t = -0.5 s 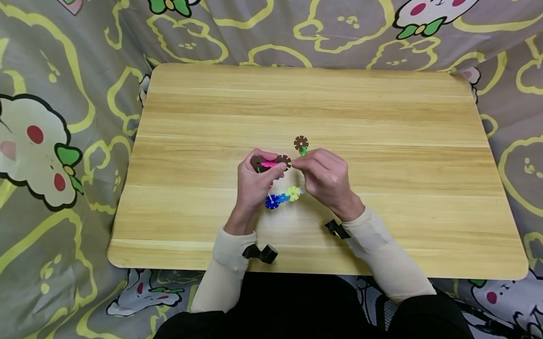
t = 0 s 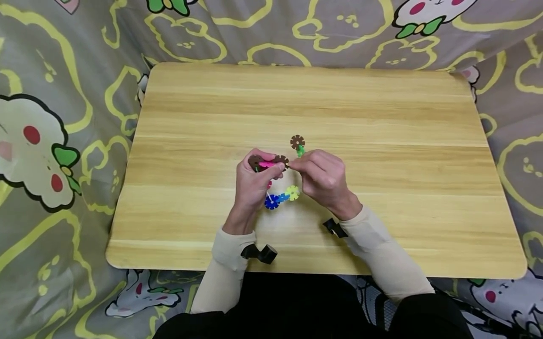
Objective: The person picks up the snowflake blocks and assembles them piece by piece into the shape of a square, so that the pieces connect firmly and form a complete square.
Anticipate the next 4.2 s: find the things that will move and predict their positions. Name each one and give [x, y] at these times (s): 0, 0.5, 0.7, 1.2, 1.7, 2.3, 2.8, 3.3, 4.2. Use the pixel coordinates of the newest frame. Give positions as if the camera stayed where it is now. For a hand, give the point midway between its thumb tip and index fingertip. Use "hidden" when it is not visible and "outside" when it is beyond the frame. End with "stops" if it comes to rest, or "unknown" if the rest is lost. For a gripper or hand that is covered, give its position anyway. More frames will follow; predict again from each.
multicolored snowflake block assembly: [283, 186] [279, 185] [279, 185] [283, 184] [286, 180] stops
yellow snowflake block: [289, 165] [286, 163] [290, 161] [295, 164] [296, 156] [299, 153] [300, 155] [300, 157] [298, 160]
right hand: [301, 163] [291, 162] [291, 163] [317, 140] [321, 147] [323, 148] [317, 152] [315, 155] [311, 155]

